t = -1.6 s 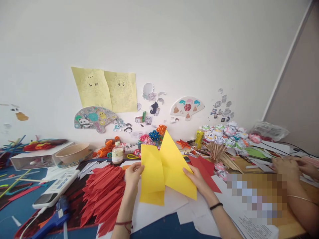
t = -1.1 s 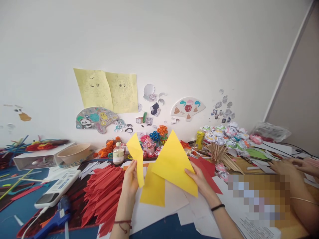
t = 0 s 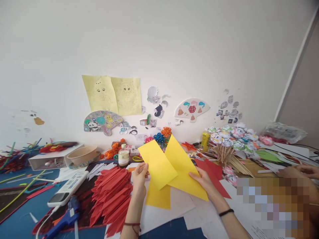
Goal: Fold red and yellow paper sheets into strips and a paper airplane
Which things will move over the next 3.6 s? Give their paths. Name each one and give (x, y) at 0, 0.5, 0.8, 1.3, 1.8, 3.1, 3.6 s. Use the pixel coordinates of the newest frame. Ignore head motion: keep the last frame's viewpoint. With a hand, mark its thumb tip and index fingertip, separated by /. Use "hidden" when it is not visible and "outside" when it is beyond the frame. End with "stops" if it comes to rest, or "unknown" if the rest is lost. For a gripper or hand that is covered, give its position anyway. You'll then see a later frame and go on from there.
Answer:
yellow folded paper triangle: (183, 171) (183, 164) (184, 170) stops
yellow paper strip: (158, 165) (152, 170) (149, 176) (146, 177) (151, 175) (160, 188) (161, 188)
left hand: (149, 164)/(147, 165) (144, 165)/(143, 166) (139, 172)/(142, 171) (135, 173)/(138, 171) (141, 167)/(143, 164) (152, 186)/(150, 172) (154, 184)/(149, 173)
right hand: (190, 173)/(188, 169) (195, 168)/(193, 166) (194, 170)/(193, 167) (195, 173)/(194, 167) (196, 173)/(196, 166) stops

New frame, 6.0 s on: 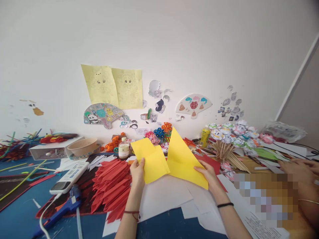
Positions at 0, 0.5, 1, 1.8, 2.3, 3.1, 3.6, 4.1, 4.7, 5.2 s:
yellow folded paper triangle: (183, 161) (183, 161) (184, 163) (187, 175) (187, 173) (187, 173) (182, 170) (183, 170) (184, 156) (184, 155)
yellow paper strip: (150, 160) (154, 162) (158, 165) (162, 167) (164, 166) (165, 170) (160, 167) (161, 165) (154, 163) (158, 164)
yellow paper strip: (159, 157) (164, 163) (167, 166) (175, 167) (177, 163) (177, 169) (169, 168) (171, 167) (164, 161) (171, 165)
left hand: (145, 158)/(145, 157) (149, 159)/(149, 157) (153, 161)/(152, 160) (159, 162)/(160, 158) (161, 162)/(162, 159) (159, 163)/(158, 164) (158, 161)/(156, 161) (157, 160)/(155, 160) (150, 158)/(149, 156) (154, 159)/(154, 155)
right hand: (195, 168)/(196, 161) (194, 168)/(195, 161) (194, 169)/(194, 162) (193, 164)/(193, 157) (178, 162)/(176, 164) (177, 167)/(173, 164) (189, 164)/(188, 160) (188, 169)/(188, 159) (190, 160)/(190, 156) (191, 160)/(191, 153)

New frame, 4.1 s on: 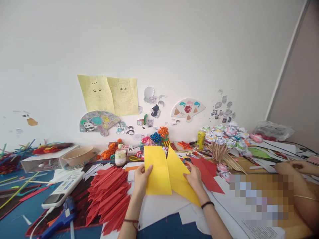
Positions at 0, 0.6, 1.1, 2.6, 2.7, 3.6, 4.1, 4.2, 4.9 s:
yellow folded paper triangle: (179, 174) (179, 159) (180, 159) (178, 164) (179, 163) (178, 157) stops
yellow paper strip: (157, 170) (150, 168) (155, 169) (156, 170) (158, 170) (155, 172) (166, 178) (166, 181) (169, 190)
yellow paper strip: (166, 171) (160, 166) (165, 170) (167, 171) (169, 171) (173, 177) (173, 197) stops
left hand: (153, 165)/(152, 165) (146, 163)/(146, 162) (150, 164)/(150, 160) (150, 164)/(149, 163) (153, 165)/(151, 163) (148, 163)/(147, 161) (157, 170)/(160, 170) (157, 170)/(161, 171) (166, 177)/(167, 180)
right hand: (185, 173)/(185, 163) (186, 164)/(185, 159) (187, 164)/(186, 156) (181, 169)/(182, 158) (182, 167)/(189, 156) (176, 171)/(178, 170) (177, 167)/(170, 171) (173, 173)/(169, 177) (169, 175)/(170, 182)

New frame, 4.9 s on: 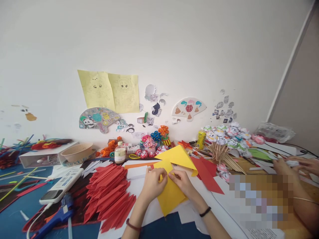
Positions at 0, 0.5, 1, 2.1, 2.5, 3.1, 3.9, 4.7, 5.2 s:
yellow paper strip: (168, 189) (170, 180) (166, 192) (166, 174) (171, 175) (160, 172) (159, 188) (161, 189) (165, 188)
left hand: (166, 176)/(167, 179) (155, 168)/(157, 171) (166, 176)/(165, 179) (162, 170)/(161, 160) (168, 178)/(170, 168) (156, 164)/(157, 166) (162, 173)/(162, 177) (163, 174)/(164, 177) (163, 173)/(164, 175)
right hand: (169, 174)/(170, 181) (178, 167)/(178, 173) (170, 181)/(172, 187) (173, 172)/(175, 178) (177, 168)/(183, 175) (166, 166)/(165, 163) (166, 177)/(165, 181) (165, 175)/(165, 181) (165, 172)/(165, 178)

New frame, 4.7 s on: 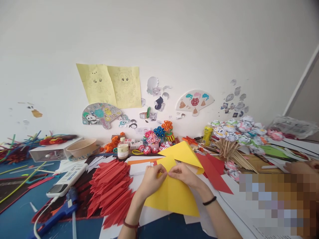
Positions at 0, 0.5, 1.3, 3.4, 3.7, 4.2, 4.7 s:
yellow paper strip: (163, 188) (167, 187) (166, 188) (164, 164) (164, 164) (163, 163) (162, 162)
left hand: (166, 173)/(167, 176) (165, 171)/(167, 173) (159, 174)/(158, 176) (150, 162)/(149, 162) (150, 163)/(149, 164) (148, 161)/(147, 166) (148, 159)/(149, 158)
right hand: (168, 173)/(168, 179) (168, 171)/(168, 176) (167, 173)/(171, 178) (178, 161)/(181, 165) (178, 160)/(181, 167) (178, 160)/(181, 169) (178, 162)/(176, 168)

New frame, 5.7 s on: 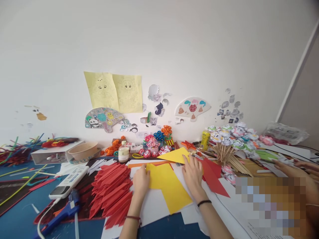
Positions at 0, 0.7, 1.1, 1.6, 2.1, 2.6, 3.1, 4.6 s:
yellow folded paper triangle: (180, 156) (198, 160) (199, 162) (206, 166) (260, 166) (273, 197) stops
right hand: (186, 165)/(183, 156) (189, 163)/(191, 156) (201, 169)/(199, 166) (223, 170)/(217, 162) (305, 218)/(296, 196) (230, 206)/(223, 195) (179, 186)/(178, 173) (173, 179)/(177, 174)

